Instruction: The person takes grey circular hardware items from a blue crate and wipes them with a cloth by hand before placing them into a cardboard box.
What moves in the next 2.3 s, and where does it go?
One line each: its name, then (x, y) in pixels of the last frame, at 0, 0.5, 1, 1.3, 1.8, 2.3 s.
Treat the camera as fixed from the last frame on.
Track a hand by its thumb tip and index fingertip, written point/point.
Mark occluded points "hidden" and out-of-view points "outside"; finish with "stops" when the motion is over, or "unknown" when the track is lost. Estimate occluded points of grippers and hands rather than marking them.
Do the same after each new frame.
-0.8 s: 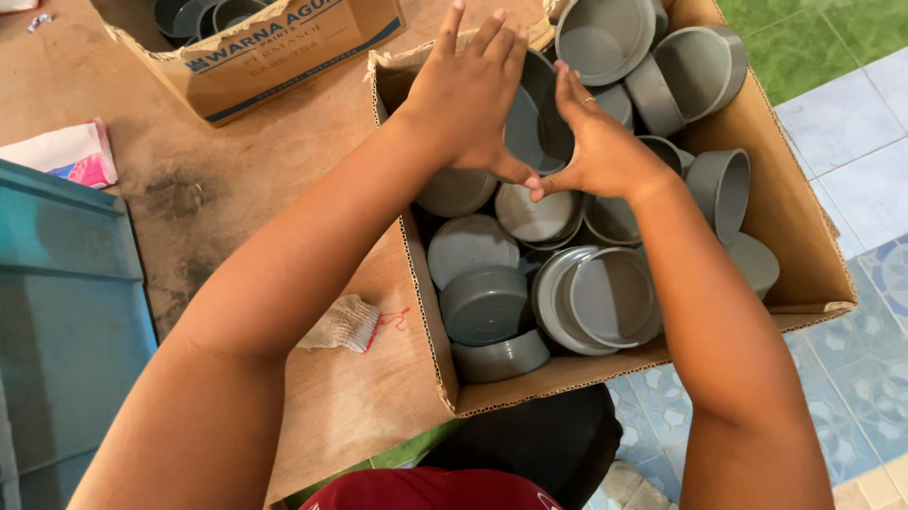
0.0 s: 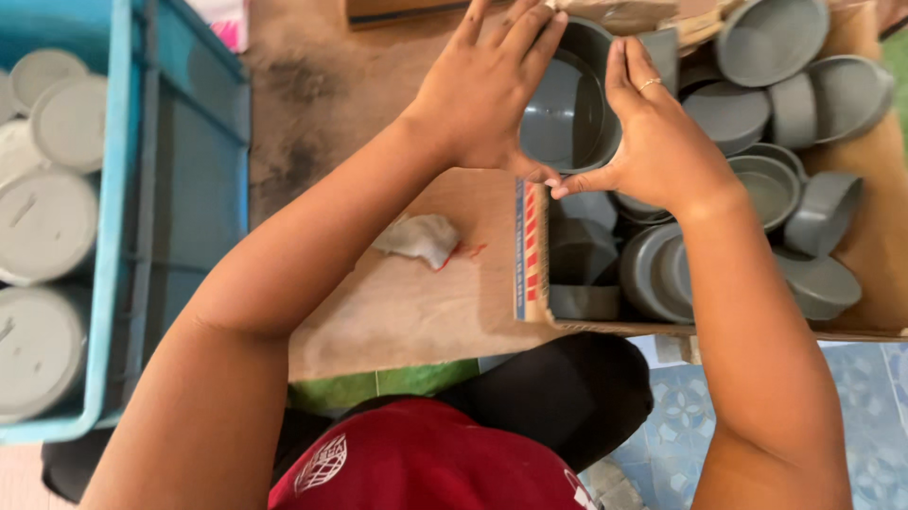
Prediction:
grey round plastic cap: (565, 99) (369, 206) (350, 284) (357, 278) (354, 272) (349, 269)
white knit cloth with red trim: (420, 238) (420, 238) (420, 238) (420, 238) (439, 219) (393, 238)
left hand: (561, 195)/(557, 17) (396, 273)/(337, 154) (361, 338)/(327, 252) (363, 327)/(330, 246) (364, 321)/(330, 241) (364, 317)/(319, 233)
right hand: (556, 196)/(620, 46) (389, 279)/(398, 153) (372, 339)/(369, 245) (390, 302)/(378, 236) (402, 240)/(395, 227) (353, 267)/(351, 257)

